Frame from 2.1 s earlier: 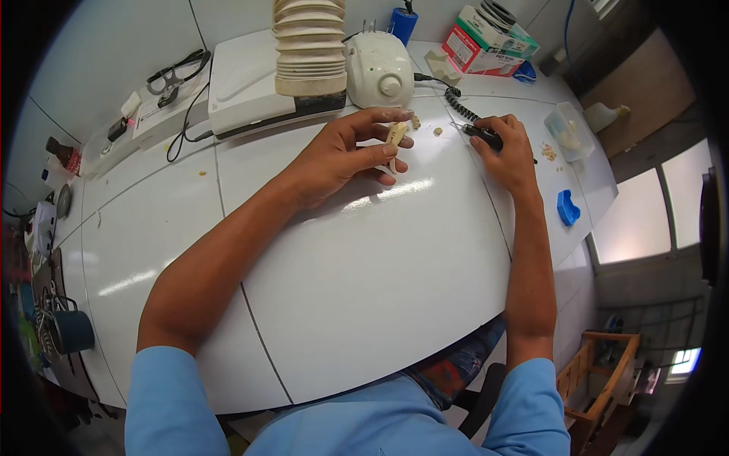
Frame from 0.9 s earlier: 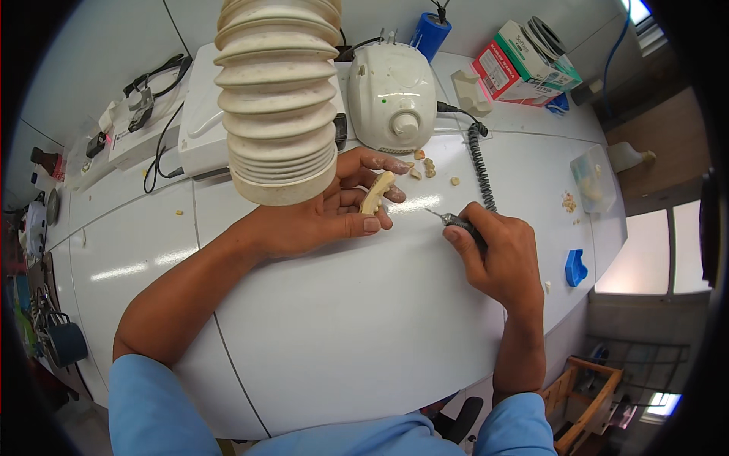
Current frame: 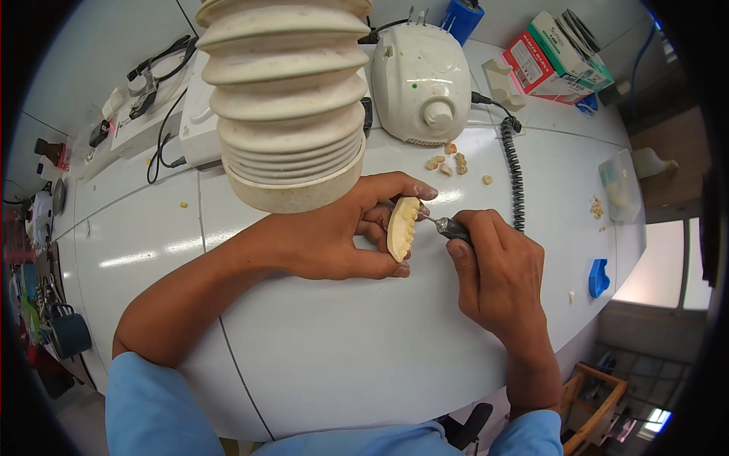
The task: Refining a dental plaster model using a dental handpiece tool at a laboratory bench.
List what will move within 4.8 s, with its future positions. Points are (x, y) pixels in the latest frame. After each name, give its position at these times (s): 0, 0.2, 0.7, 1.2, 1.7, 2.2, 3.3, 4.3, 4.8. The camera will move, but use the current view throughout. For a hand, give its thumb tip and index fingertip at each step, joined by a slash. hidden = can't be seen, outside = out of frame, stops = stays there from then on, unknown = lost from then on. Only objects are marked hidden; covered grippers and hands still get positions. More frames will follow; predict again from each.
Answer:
black dental handpiece with coiled cord: (458, 231) (454, 232) (450, 232) (451, 230) (448, 232) (442, 240) (439, 242) (447, 229) (443, 241)
left hand: (396, 278)/(426, 201) (398, 285)/(423, 203) (400, 288)/(419, 203) (403, 293)/(419, 212) (399, 287)/(413, 213) stops
right hand: (443, 242)/(460, 227) (439, 241)/(457, 229) (438, 242)/(457, 234) (438, 241)/(458, 235) (435, 242)/(454, 236) (430, 248)/(451, 243) (427, 251)/(447, 245) (436, 241)/(454, 238) (431, 248)/(449, 245)

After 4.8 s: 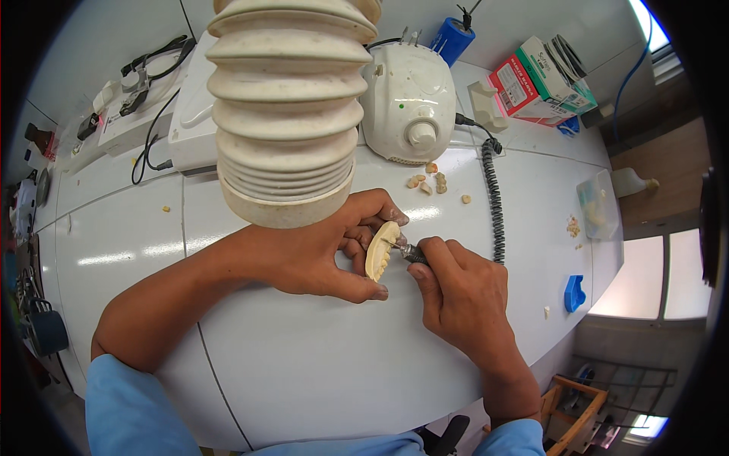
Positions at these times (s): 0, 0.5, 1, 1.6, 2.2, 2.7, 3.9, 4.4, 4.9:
yellow dental plaster model: (380, 251) (381, 250) (380, 249) (379, 249) (380, 251) (381, 250) (380, 231) (354, 241) (397, 262)
black dental handpiece with coiled cord: (420, 256) (426, 248) (418, 258) (419, 254) (421, 253) (420, 256) (469, 231) (464, 233) (455, 278)
left hand: (375, 299)/(395, 229) (373, 297)/(394, 229) (369, 296)/(392, 227) (369, 297)/(392, 229) (372, 296)/(394, 230) (372, 295)/(393, 230) (371, 244)/(392, 216) (353, 259)/(366, 229) (383, 286)/(393, 249)
right hand: (409, 263)/(426, 260) (415, 257)/(432, 256) (408, 265)/(423, 263) (409, 262)/(426, 260) (409, 261)/(427, 261) (408, 264)/(424, 262) (463, 235)/(470, 238) (460, 237)/(467, 243) (419, 276)/(432, 245)

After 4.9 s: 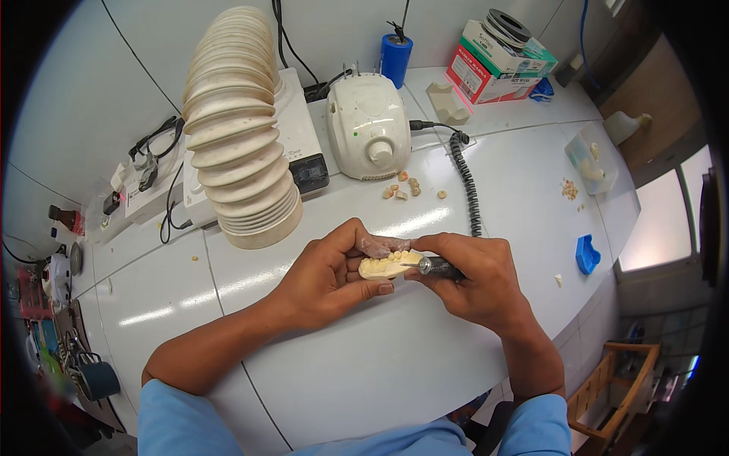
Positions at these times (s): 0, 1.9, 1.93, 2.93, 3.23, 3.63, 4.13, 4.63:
yellow dental plaster model: (388, 266) (375, 250) (375, 251) (370, 250) (375, 257) (378, 261) stops
black dental handpiece with coiled cord: (444, 269) (425, 269) (425, 268) (436, 293) (441, 261) (426, 265) (422, 268) (419, 268)
left hand: (382, 289)/(381, 255) (381, 288)/(390, 210) (381, 289)/(391, 211) (380, 289)/(383, 225) (383, 292)/(390, 223) (383, 294)/(394, 225) stops
right hand: (412, 274)/(415, 245) (409, 282)/(428, 270) (411, 281)/(430, 270) (427, 302)/(427, 285) (425, 275)/(433, 251) (411, 278)/(428, 265) (412, 280)/(423, 266) (410, 281)/(419, 266)

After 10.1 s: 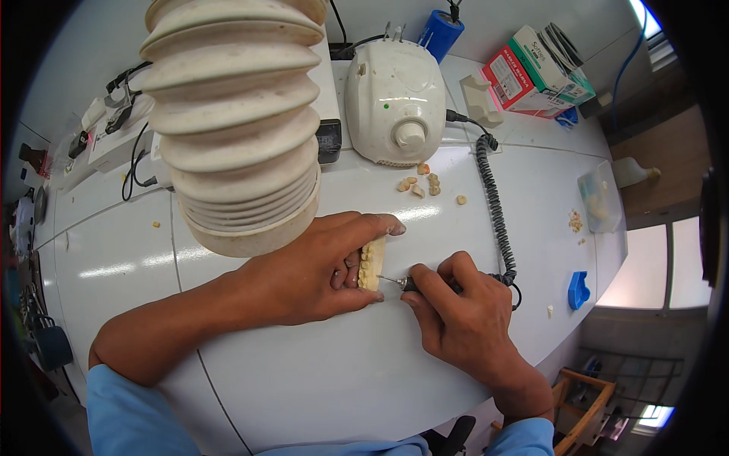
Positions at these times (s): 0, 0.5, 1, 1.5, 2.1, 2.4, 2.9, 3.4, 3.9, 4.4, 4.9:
yellow dental plaster model: (371, 264) (371, 264) (372, 264) (370, 265) (366, 261) (347, 253) (351, 190) (366, 230) (369, 244) stops
black dental handpiece with coiled cord: (416, 284) (417, 279) (417, 284) (412, 287) (411, 280) (414, 257) (416, 220) (438, 214) (446, 239) (448, 244) (436, 258)
left hand: (375, 304)/(396, 231) (372, 302)/(398, 231) (374, 304)/(396, 230) (373, 306)/(398, 230) (367, 304)/(392, 228) (342, 292)/(362, 221) (355, 230)/(363, 150) (370, 273)/(385, 197) (373, 294)/(389, 212) (376, 291)/(385, 198) (371, 295)/(387, 209)
right hand: (406, 294)/(416, 273) (405, 295)/(415, 278) (402, 296)/(414, 277) (403, 297)/(412, 278) (397, 290)/(408, 273) (401, 265)/(415, 253) (404, 228)/(416, 216) (437, 211)/(445, 224) (440, 240)/(451, 251) (440, 246)/(451, 253) (426, 258)/(442, 261)

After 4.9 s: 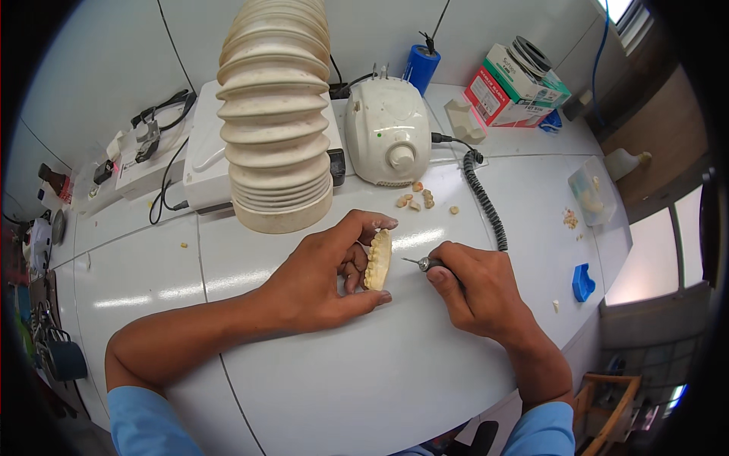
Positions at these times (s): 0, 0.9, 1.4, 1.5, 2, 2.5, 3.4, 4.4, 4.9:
yellow dental plaster model: (378, 261) (383, 271) (383, 275) (382, 276) (382, 277) (381, 278) (380, 280) (380, 272) (380, 272)
black dental handpiece with coiled cord: (437, 267) (435, 269) (434, 270) (432, 270) (429, 274) (427, 278) (432, 269) (427, 290) (427, 286)
left hand: (382, 305)/(390, 228) (386, 314)/(393, 238) (386, 314)/(392, 241) (386, 315)/(393, 243) (382, 316)/(396, 245) (382, 319)/(396, 248) (386, 322)/(392, 251) (387, 315)/(388, 239) (390, 313)/(393, 240)

